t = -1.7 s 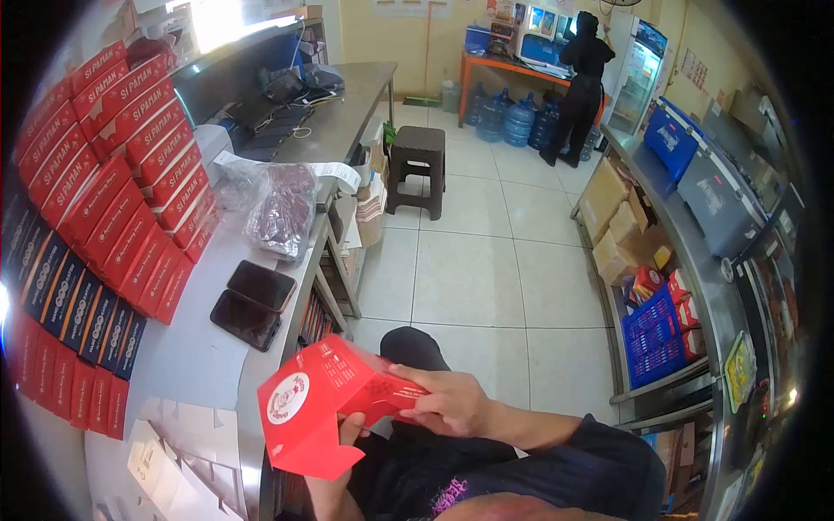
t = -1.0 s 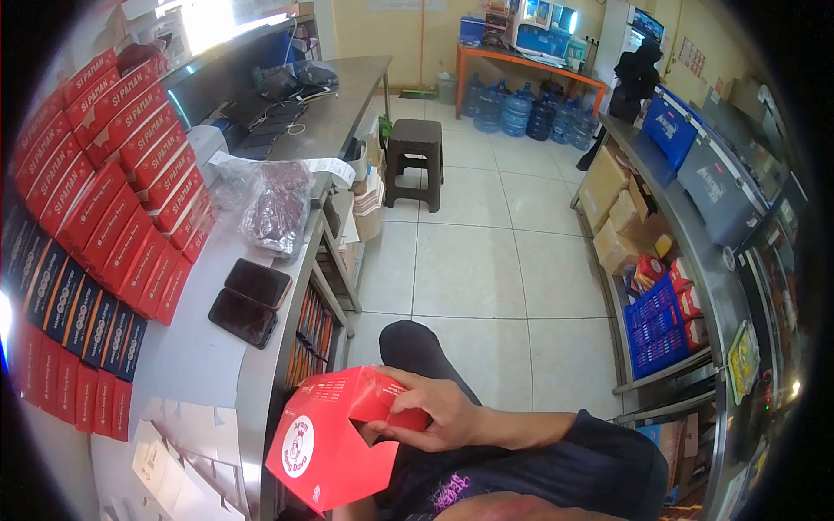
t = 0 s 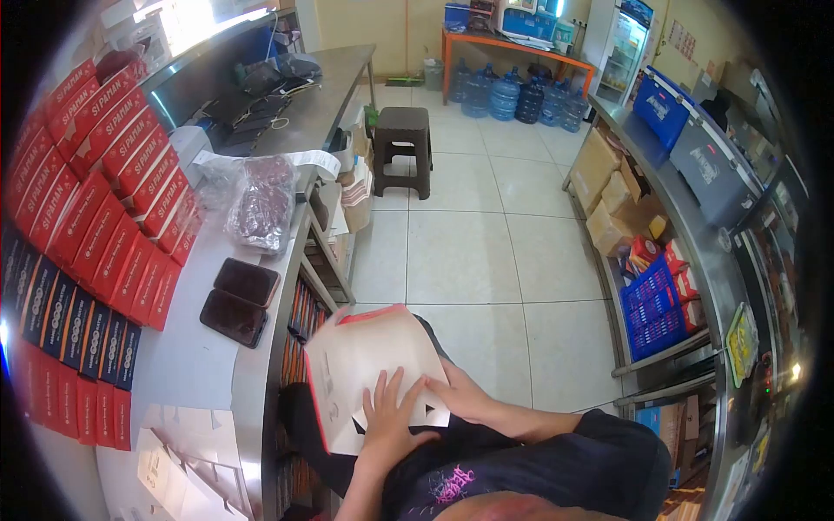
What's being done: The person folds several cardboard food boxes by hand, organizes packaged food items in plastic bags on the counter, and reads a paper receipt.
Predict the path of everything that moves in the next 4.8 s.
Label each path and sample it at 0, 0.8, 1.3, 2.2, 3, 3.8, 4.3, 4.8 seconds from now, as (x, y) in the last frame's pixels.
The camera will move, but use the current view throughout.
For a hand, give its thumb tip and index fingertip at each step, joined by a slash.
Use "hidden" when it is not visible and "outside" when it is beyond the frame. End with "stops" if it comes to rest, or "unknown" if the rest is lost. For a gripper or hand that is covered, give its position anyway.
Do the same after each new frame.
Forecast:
red cardboard food box with round logo: (374, 375) (365, 377) (366, 373) (359, 386) (374, 390) (384, 391) (440, 413) (428, 419)
left hand: (429, 427)/(419, 378) (383, 376)/(390, 369) (312, 360)/(323, 343) (364, 375)/(368, 366) (347, 381)/(357, 367) (385, 392)/(383, 384) (369, 419)/(381, 332) (415, 432)/(374, 368)
right hand: (424, 381)/(419, 357) (405, 390)/(376, 370) (409, 391)/(389, 366) (397, 389)/(391, 373) (390, 391)/(390, 374) (396, 393)/(387, 363) (449, 399)/(422, 372) (448, 383)/(421, 370)

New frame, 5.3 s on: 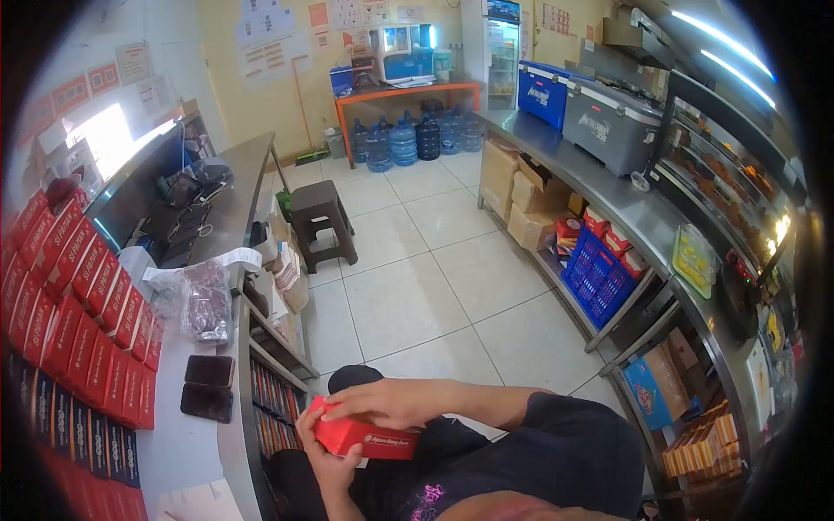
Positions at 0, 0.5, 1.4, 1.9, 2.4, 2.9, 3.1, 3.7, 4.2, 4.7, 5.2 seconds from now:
red cardboard food box with round logo: (365, 436) (338, 445) (359, 454) (371, 476) (372, 479) (380, 484) (371, 495) (221, 444) (145, 426) (124, 508) (143, 519)
left hand: (369, 444)/(321, 411) (288, 447)/(316, 425) (297, 469)/(318, 443) (340, 495)/(332, 480) (347, 496)/(346, 491) (346, 494)/(341, 493) (353, 503)/(337, 510) (207, 454)/(205, 461) (162, 484)/(175, 494) unknown
right hand: (370, 417)/(332, 417) (370, 453)/(349, 441) (369, 410)/(360, 415) (384, 434)/(372, 432) (391, 444)/(387, 444) (385, 430)/(389, 434) (363, 441)/(370, 442) (249, 428)/(244, 410) (158, 404)/(163, 387) (114, 480)/(134, 497) (137, 495)/(149, 499)

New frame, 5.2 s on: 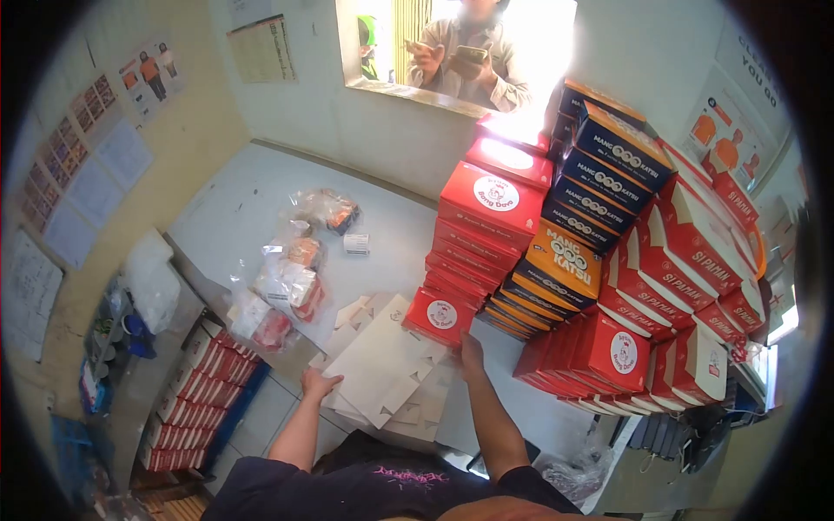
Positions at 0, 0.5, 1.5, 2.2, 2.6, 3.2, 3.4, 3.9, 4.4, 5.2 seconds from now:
plastic bag with red box and small carton: (258, 320) (258, 320) (258, 320) (251, 322) (224, 300) (228, 276) (232, 273) (237, 281) (224, 309) (232, 303)
left hand: (342, 380)/(322, 371) (333, 375)/(325, 371) (219, 321)/(226, 323) (222, 319)/(233, 326) (184, 298)/(214, 287) (176, 279)/(204, 271) (179, 277)/(198, 266) (192, 290)/(211, 279) (204, 298)/(221, 298) (260, 268)/(256, 260)
right hand: (459, 331)/(455, 335) (441, 376)/(458, 365) (320, 359)/(334, 350) (239, 304)/(246, 293) (216, 247)/(218, 260) (222, 228)/(228, 234) (230, 232)/(237, 236) (228, 242)/(233, 248) (211, 286)/(217, 289) (285, 273)/(291, 273)

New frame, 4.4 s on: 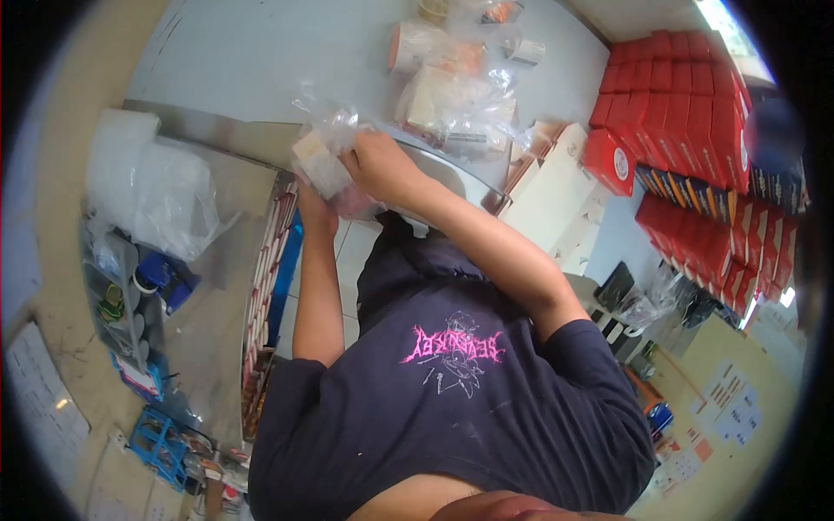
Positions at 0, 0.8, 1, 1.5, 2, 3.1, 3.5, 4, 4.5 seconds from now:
plastic bag with red box and small carton: (334, 169) (351, 167) stops
plastic bag with red and white box: (459, 112) (450, 117) (449, 115) (441, 152) stops
plastic bag with orange and navy box: (438, 52) (438, 52) (438, 52) (436, 47) (440, 45) (470, 10) stops
plastic bag with orange and navy box and sauce cup: (480, 10) (480, 10) (480, 10) (480, 10) (480, 10) outside outside (464, 15) (464, 9)
left hand: (295, 169)/(315, 151) (429, 94)/(398, 75) (417, 55)/(378, 44) (420, 48)/(385, 42) (416, 57)/(387, 34) outside (465, 7)/outside (447, 22)/(442, 13) (449, 20)/(444, 13)
right hand: (343, 153)/(349, 152) (490, 107)/(489, 102) (495, 93)/(498, 84) (458, 61)/(451, 43) (464, 88)/(454, 75) outside (497, 6)/outside (485, 31)/(492, 28) (486, 26)/(492, 23)

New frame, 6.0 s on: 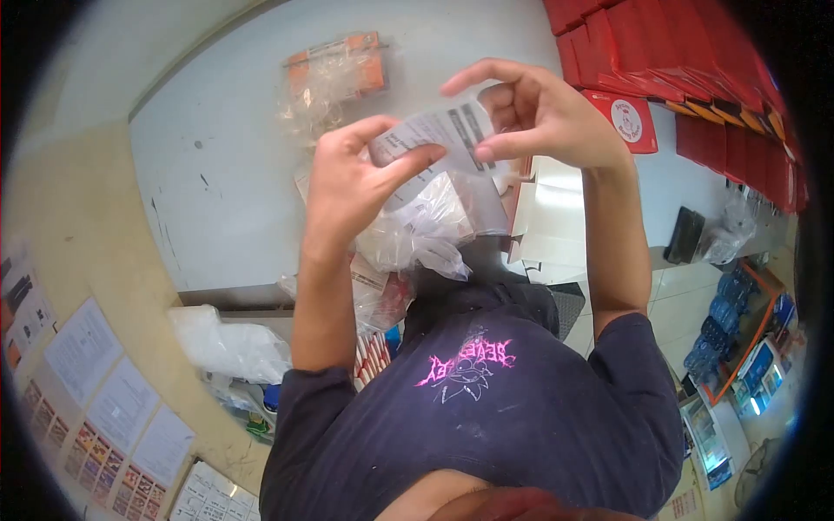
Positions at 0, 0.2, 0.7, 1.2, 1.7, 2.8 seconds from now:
white paper receipt: (434, 146) (436, 161) (424, 184) (429, 178) (438, 160) (437, 150)
left hand: (445, 159)/(427, 130) (446, 173)/(435, 161) (430, 199)/(424, 181) (437, 187)/(430, 169) (440, 171)/(424, 157) (423, 239)/(415, 233)
right hand: (475, 153)/(444, 104) (503, 138)/(483, 75) (512, 153)/(485, 93) (518, 153)/(493, 94) (498, 149)/(487, 101) (516, 155)/(514, 145)

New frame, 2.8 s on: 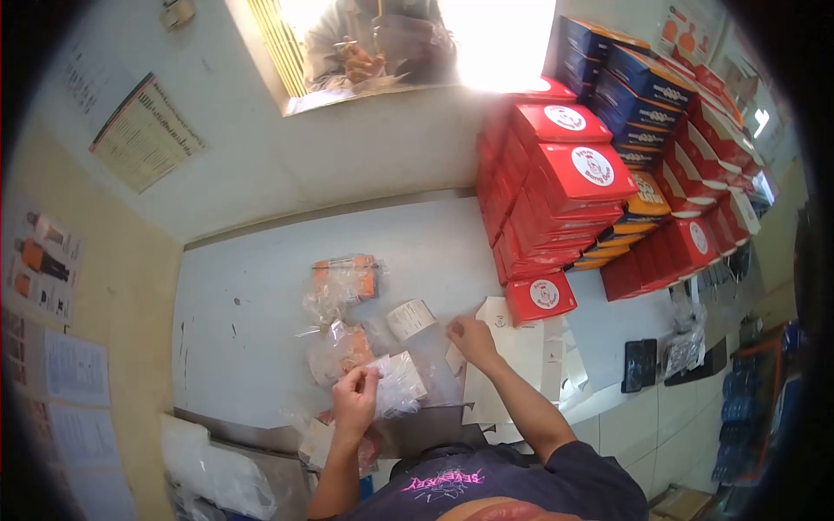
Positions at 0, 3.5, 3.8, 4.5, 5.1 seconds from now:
left hand: (379, 370)/(376, 370) (553, 510)/(557, 498) outside (438, 470)/(445, 435) (437, 471)/(444, 434)
right hand: (450, 333)/(450, 327) (460, 446)/(458, 445) (461, 492)/(454, 493) (469, 437)/(483, 421) (476, 436)/(482, 420)

